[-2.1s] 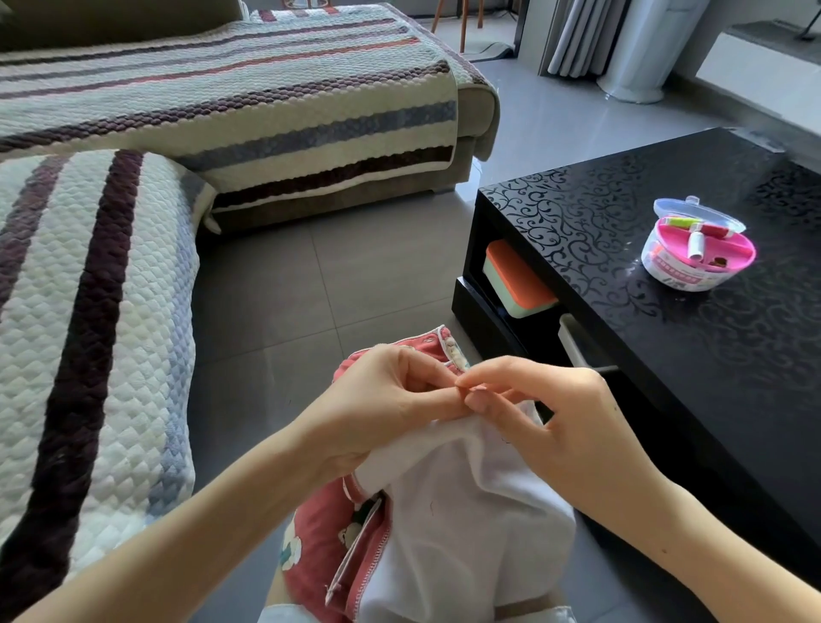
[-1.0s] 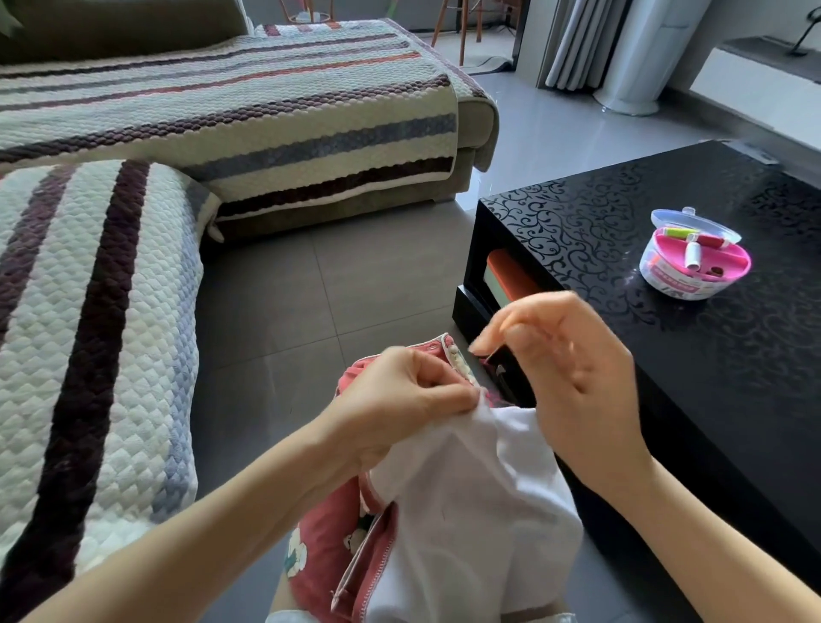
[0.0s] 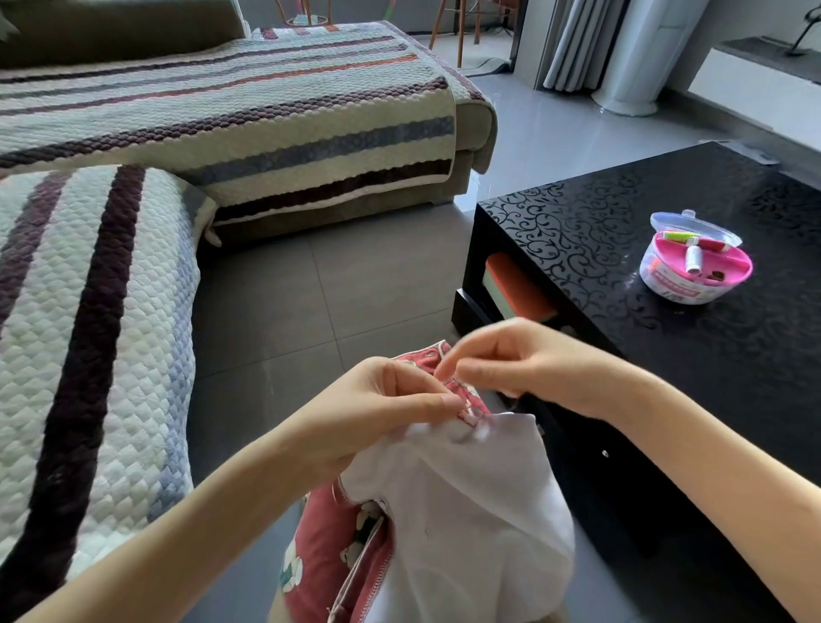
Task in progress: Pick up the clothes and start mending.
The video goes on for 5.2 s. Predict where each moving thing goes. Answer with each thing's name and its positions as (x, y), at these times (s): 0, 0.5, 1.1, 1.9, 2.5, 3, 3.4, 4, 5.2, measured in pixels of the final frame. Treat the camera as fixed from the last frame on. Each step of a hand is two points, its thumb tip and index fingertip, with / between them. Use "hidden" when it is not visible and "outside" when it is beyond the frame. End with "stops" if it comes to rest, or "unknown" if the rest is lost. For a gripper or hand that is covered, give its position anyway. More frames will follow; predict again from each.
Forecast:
red and white garment: (430, 501) (431, 506) (423, 505) (424, 509) (424, 507) (428, 509) (430, 508) (430, 513) (429, 518)
sewing needle with red thread: (449, 374) (462, 341) (460, 323) (466, 312) hidden hidden hidden hidden hidden
left hand: (473, 411)/(474, 423) (471, 411)/(471, 425) (455, 411)/(459, 421) (451, 421)/(459, 433) (440, 409)/(448, 430) (449, 448)/(438, 450) (480, 425)/(476, 438) (476, 394)/(466, 454) (468, 396)/(464, 443)
right hand: (446, 372)/(439, 386) (458, 347)/(463, 357) (458, 327)/(447, 331) (461, 333)/(464, 343) (440, 429)/(442, 434) (478, 435)/(498, 452) (478, 445)/(490, 460) (476, 457)/(489, 466) (490, 464)/(503, 474)

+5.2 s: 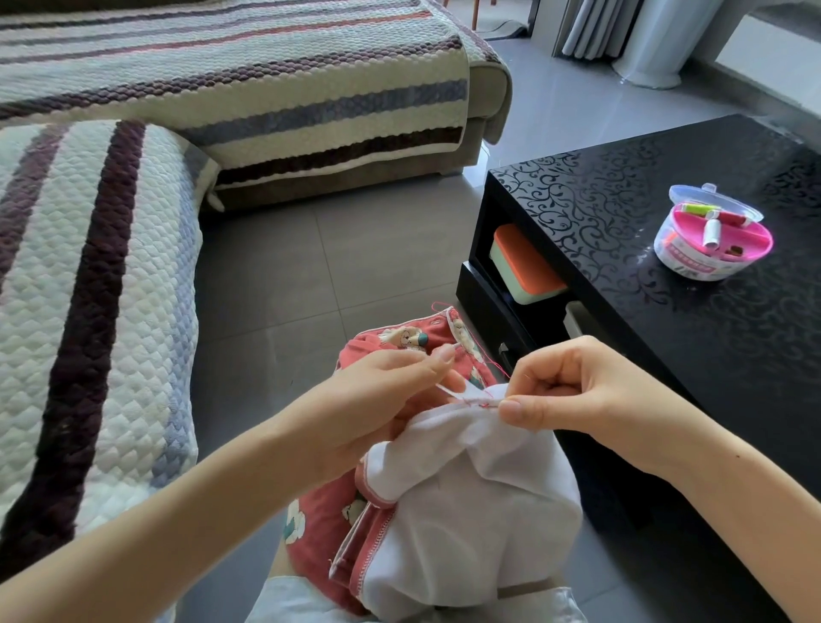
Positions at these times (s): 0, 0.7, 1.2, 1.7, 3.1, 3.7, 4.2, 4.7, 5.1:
sewing needle with red thread: hidden (513, 373) (482, 385) (475, 374) (477, 375) (483, 366) (487, 353) (478, 353) (533, 284)
left hand: (477, 355)/(469, 404) (470, 392)/(467, 399) (451, 376)/(463, 396) (448, 368)/(459, 378) (455, 374)/(466, 389) (480, 372)/(474, 380) (479, 358)/(486, 371) (494, 369)/(491, 380) (473, 381)/(473, 393)
right hand: (497, 421)/(510, 432) (514, 375)/(517, 390) (500, 400)/(503, 419) (496, 388)/(499, 407) (498, 386)/(484, 399) (490, 374)/(491, 386) (487, 359)/(476, 342) (488, 335)/(487, 349) (526, 283)/(524, 299)

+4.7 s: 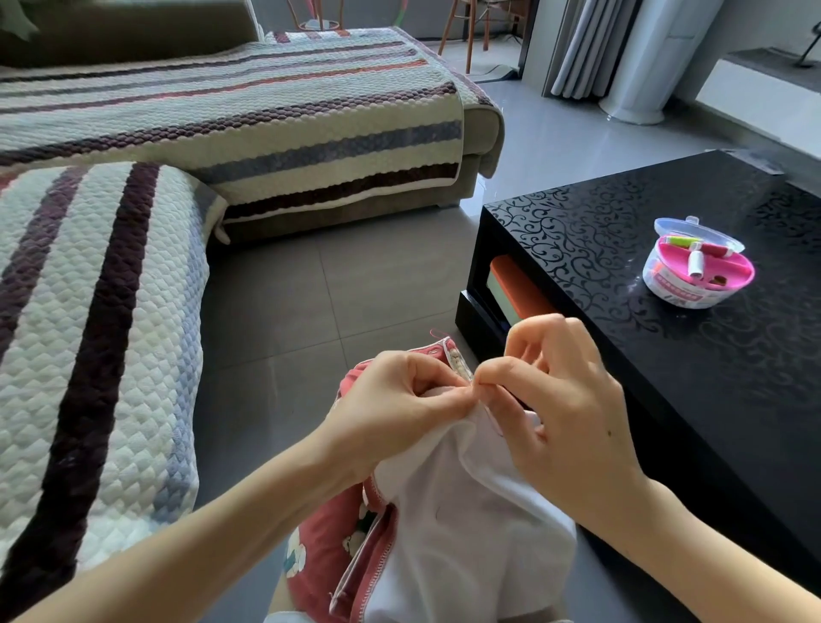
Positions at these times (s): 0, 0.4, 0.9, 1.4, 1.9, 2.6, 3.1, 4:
sewing needle with red thread: (472, 383) (518, 320) (543, 252) (458, 379) (514, 290) (450, 379) (468, 303) hidden
left hand: (487, 398)/(485, 409) (469, 410)/(469, 422) (480, 416)/(478, 423) (464, 408)/(468, 421) (462, 416)/(464, 431) (464, 415)/(468, 428) (465, 413)/(468, 426) (458, 419)/(447, 426)
right hand: (480, 366)/(480, 379) (512, 319)/(511, 334) (536, 252)/(532, 260) (450, 384)/(448, 406) (517, 300)/(519, 309) (443, 393)/(457, 418) (460, 317)/(469, 334) (473, 413)/(489, 428)

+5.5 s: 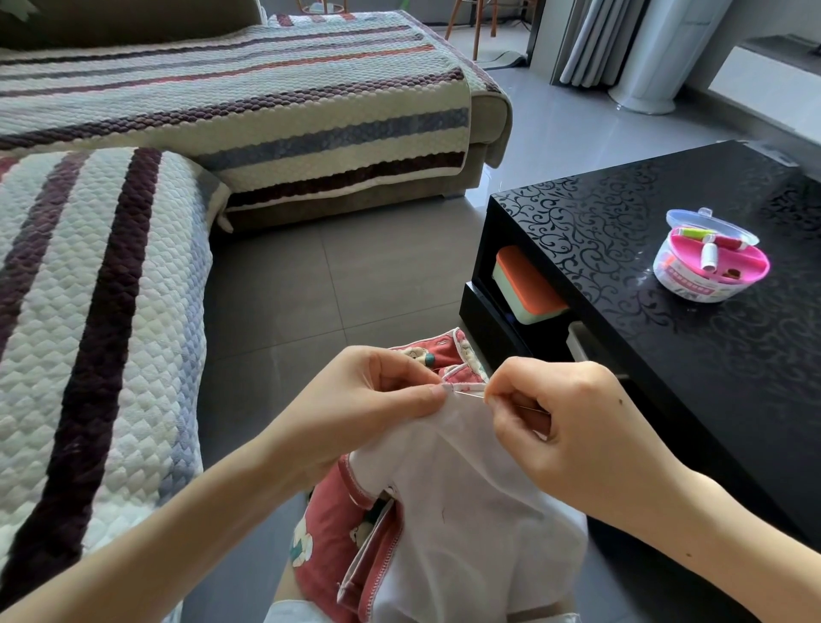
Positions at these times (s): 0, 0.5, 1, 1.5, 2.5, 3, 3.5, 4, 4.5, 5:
sewing needle with red thread: (473, 396) (472, 394) (479, 392) (473, 377) (480, 373) (495, 330) (512, 277) (594, 278) (471, 363) (484, 299)
left hand: (447, 396)/(455, 403) (462, 402)/(462, 407) (455, 395)/(467, 407) (477, 390)/(477, 403) (494, 384)/(491, 398) (500, 378)/(485, 393) (491, 406)/(498, 419) (488, 405)/(483, 415) (481, 395)/(479, 410) (479, 398)/(481, 412)
right hand: (498, 400)/(499, 415) (491, 401)/(497, 417) (491, 399)/(487, 411) (474, 390)/(478, 400) (480, 370)/(476, 375) (489, 335)/(466, 362) (478, 301)/(477, 315) (577, 282)/(570, 284) (454, 388)/(461, 409) (477, 320)/(484, 332)

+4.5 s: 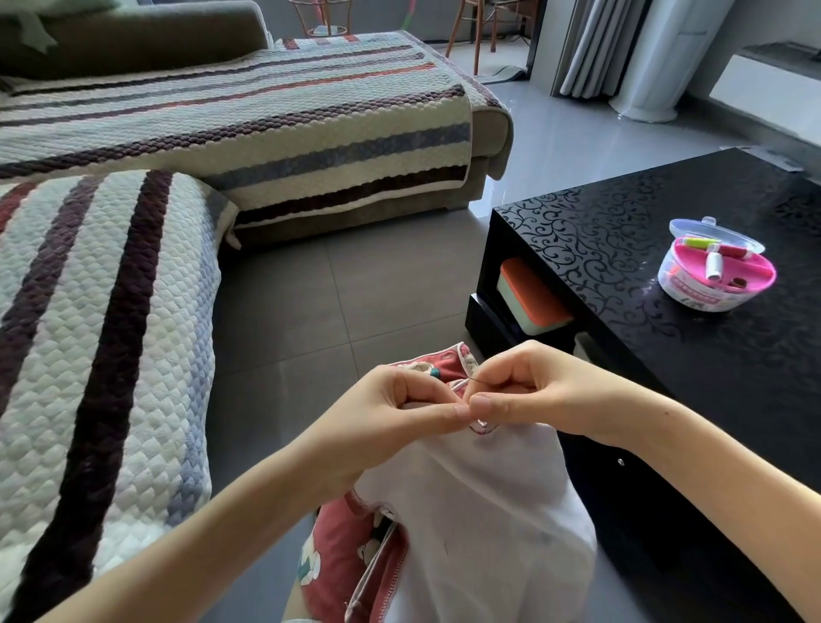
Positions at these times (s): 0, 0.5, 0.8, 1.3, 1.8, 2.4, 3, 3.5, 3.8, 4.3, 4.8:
sewing needle with red thread: (473, 380) (486, 315) (547, 305) (472, 381) (478, 314) hidden hidden hidden (472, 382) (477, 401) (482, 418)
left hand: (484, 413)/(482, 427) (482, 416)/(484, 430) (483, 424)/(487, 439) (480, 418)/(485, 433) (487, 424)/(480, 434) (463, 428)/(473, 421) (467, 437)/(470, 435) (480, 434)/(484, 427) (509, 437)/(498, 432) (474, 429)/(463, 433) (454, 411)/(458, 419)
right hand: (456, 406)/(464, 426) (480, 335)/(487, 347) (546, 316)/(551, 322) (466, 399)/(481, 416) (471, 331)/(478, 352) (464, 412)/(464, 413) (493, 422)/(509, 432) (474, 411)/(488, 423) (469, 395)/(480, 406) (480, 418)/(490, 427) (495, 427)/(500, 442)

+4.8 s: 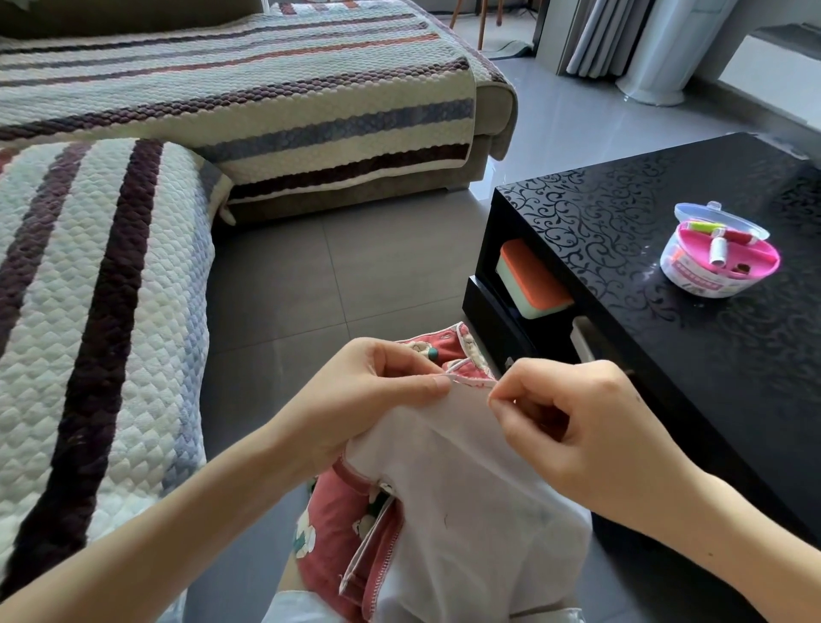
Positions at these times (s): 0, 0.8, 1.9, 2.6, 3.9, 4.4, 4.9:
sewing needle with red thread: (484, 397) (474, 392) (477, 390) (483, 390) (474, 368) (473, 402) (526, 205)
left hand: (455, 389)/(459, 397) (461, 389)/(462, 392) (464, 392)/(474, 400) (475, 399)/(487, 410) (489, 388)/(487, 399) (471, 411)/(475, 410) (482, 412)/(486, 415)
right hand: (497, 406)/(502, 421) (493, 406)/(503, 422) (490, 400)/(480, 404) (494, 402)/(481, 409) (486, 356)/(475, 366) (484, 355)/(466, 372) (520, 217)/(527, 216)

